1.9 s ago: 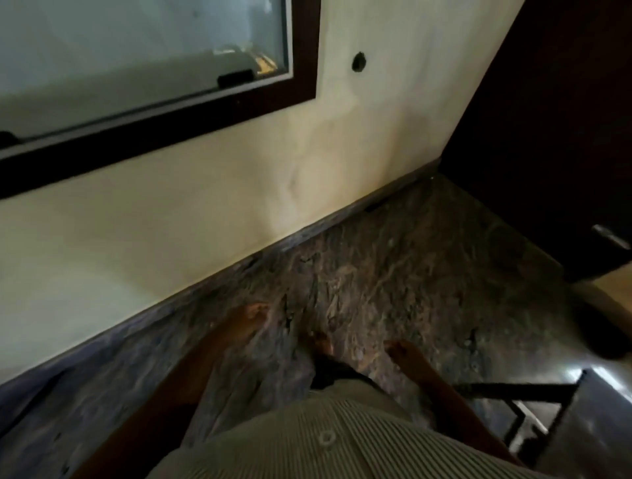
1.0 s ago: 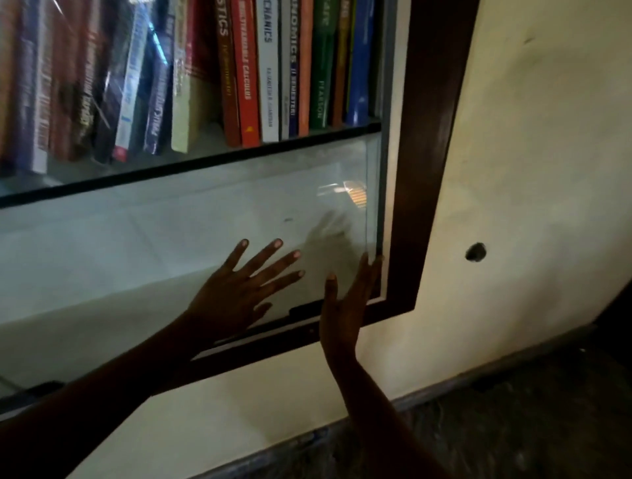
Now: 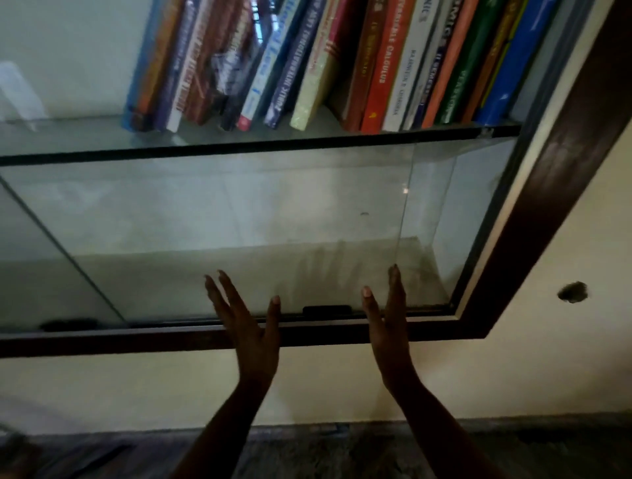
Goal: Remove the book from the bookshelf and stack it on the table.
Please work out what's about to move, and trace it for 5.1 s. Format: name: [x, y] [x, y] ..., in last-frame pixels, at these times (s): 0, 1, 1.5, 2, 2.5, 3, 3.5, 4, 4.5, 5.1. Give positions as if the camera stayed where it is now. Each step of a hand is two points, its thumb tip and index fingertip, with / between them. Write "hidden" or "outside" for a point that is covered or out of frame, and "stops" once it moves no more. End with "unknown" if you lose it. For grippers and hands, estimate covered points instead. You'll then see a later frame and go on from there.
sliding glass cabinet door: [227, 148] [74, 150] outside outside outside stops
blue Robin Sharma book: [144, 61] [144, 61] [144, 61] [144, 61] [144, 61] [144, 61] [152, 34] [102, 17] outside outside
orange The Alchemist book: [160, 61] [160, 61] [160, 61] [160, 61] [160, 61] [160, 61] [185, 42] [127, 6] outside outside
left hand: [271, 289]/[221, 269] [104, 286]/[79, 291] [97, 304]/[89, 290] [83, 313]/[93, 294] [79, 311]/[73, 286] [111, 97]/[103, 56] [146, 40]/[160, 21] [115, 35]/[117, 14] outside outside
right hand: [358, 289]/[389, 264] [216, 326]/[248, 267] [118, 313]/[154, 270] [67, 321]/[117, 273] [126, 302]/[108, 284] [115, 80]/[94, 70] [190, 30]/outside outside outside outside

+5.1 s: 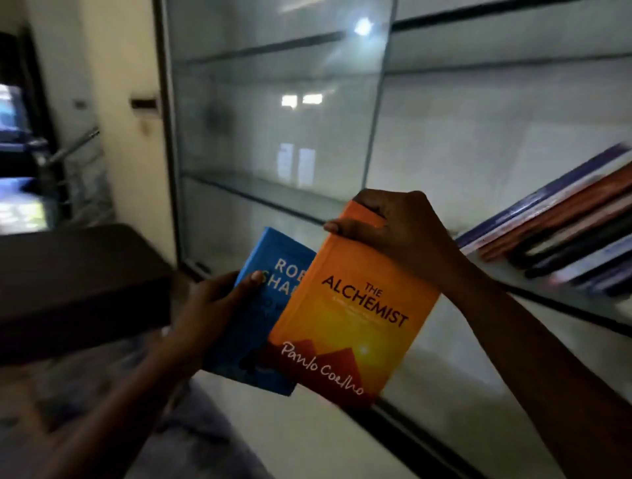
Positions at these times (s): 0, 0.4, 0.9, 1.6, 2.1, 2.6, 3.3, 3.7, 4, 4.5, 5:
blue Robin Sharma book: [259, 314] outside outside [51, 284] [94, 273] [116, 269] [134, 266] [140, 263] stops
orange The Alchemist book: [354, 306] [99, 424] [18, 428] [85, 296] [110, 279] [132, 271] [131, 276] stops
left hand: [263, 277]/[271, 288] outside outside [46, 259]/[50, 267] [94, 254]/[94, 264] [113, 255]/[117, 263] [80, 271]/[92, 270] [94, 284]/[109, 289] [145, 310]/[163, 301] [295, 300]/[330, 279] [547, 211]/[540, 184]
right hand: [326, 225]/[354, 228] [52, 355]/[92, 347] outside/[15, 364] [69, 250]/[81, 267] [139, 252]/[141, 267] [113, 265]/[122, 269] [133, 269]/[138, 272] [123, 291]/[124, 289] [152, 322]/[153, 311] [338, 313]/[351, 303] [591, 182]/[618, 163]

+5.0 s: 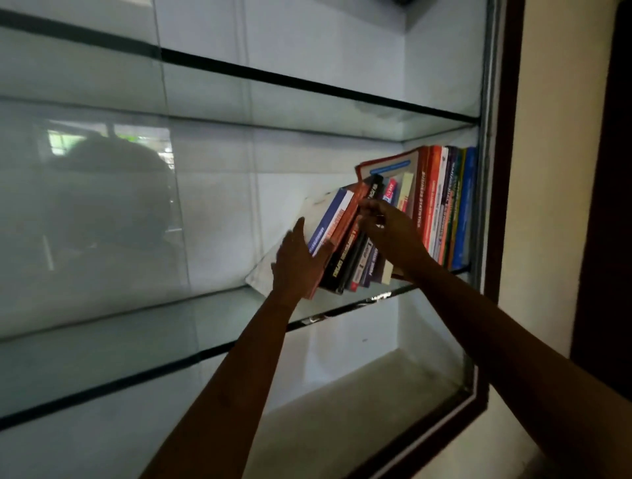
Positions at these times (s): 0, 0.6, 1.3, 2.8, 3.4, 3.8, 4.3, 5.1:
peach Administrative Law book: [311, 232] [289, 222] [288, 233] hidden hidden hidden hidden hidden
cream Jurisprudence and Legal Theory book: [334, 222] [304, 247] [310, 242] hidden hidden hidden hidden hidden
left hand: [336, 241]/[302, 222] [287, 223]/[289, 230] [287, 222]/[276, 223] unknown
right hand: [360, 216]/[358, 201] [328, 194]/[341, 177] [336, 219]/[336, 207] unknown

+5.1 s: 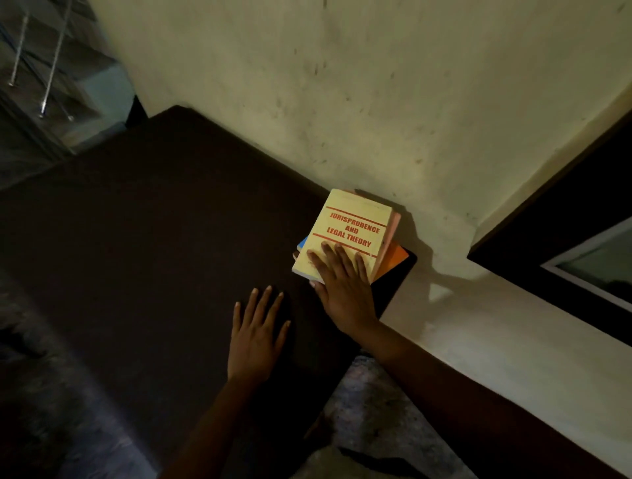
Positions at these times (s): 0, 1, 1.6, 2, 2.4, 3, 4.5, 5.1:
cream Jurisprudence and Legal Theory book: [344, 235] hidden hidden hidden hidden hidden hidden [370, 253]
left hand: [286, 322]/[278, 292] outside unknown
right hand: [315, 285]/[313, 252] outside unknown

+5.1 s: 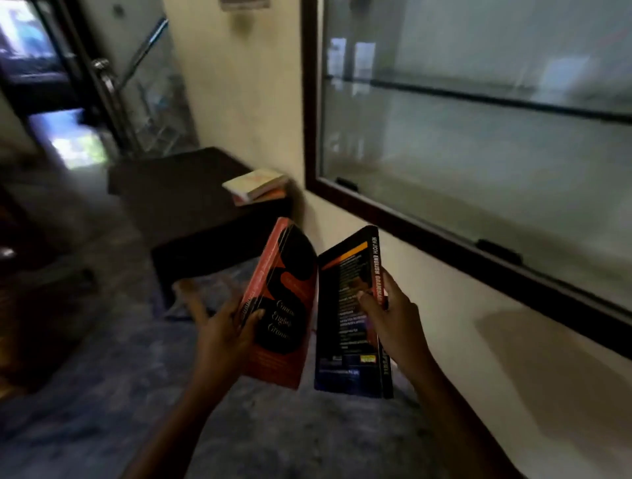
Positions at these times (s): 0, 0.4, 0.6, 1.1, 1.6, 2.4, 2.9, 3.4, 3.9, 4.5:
orange and black Concise English Grammar book: [279, 304] [129, 359] [123, 308] [216, 227] [274, 201] [269, 207] stops
black English Grammar & Composition Capsule book: [351, 314] [212, 324] [186, 280] [230, 211] [249, 181] [239, 178] [244, 178] stops
left hand: [263, 312]/[258, 303] [87, 366]/[86, 354] [87, 291]/[86, 289] [177, 193]/[181, 186] [230, 168]/[234, 171] [201, 193]/[212, 200] [201, 194]/[212, 197] [214, 249]/[226, 250] [306, 462]/[320, 467] outside
right hand: [359, 293]/[366, 267] [206, 303]/[206, 286] [176, 261]/[179, 244] [214, 187]/[225, 174] [232, 151]/[246, 144] [207, 186]/[223, 182] [213, 186]/[225, 181] [222, 286]/[231, 286] outside outside

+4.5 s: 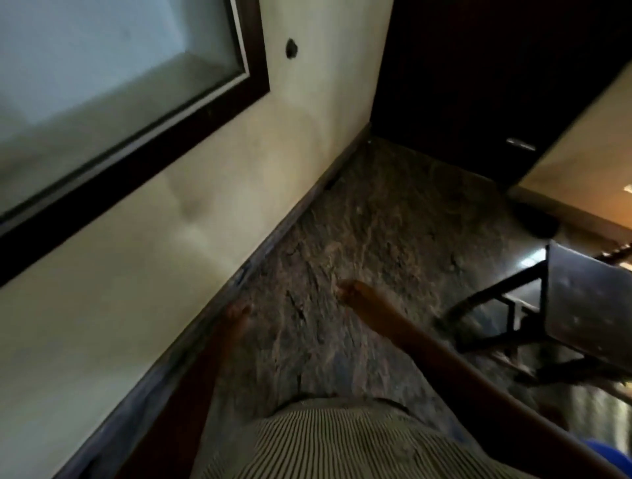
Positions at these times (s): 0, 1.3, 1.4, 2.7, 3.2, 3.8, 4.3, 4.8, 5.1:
left hand: [251, 296]/[247, 288] outside outside outside outside outside unknown
right hand: [333, 284]/[331, 275] outside outside unknown

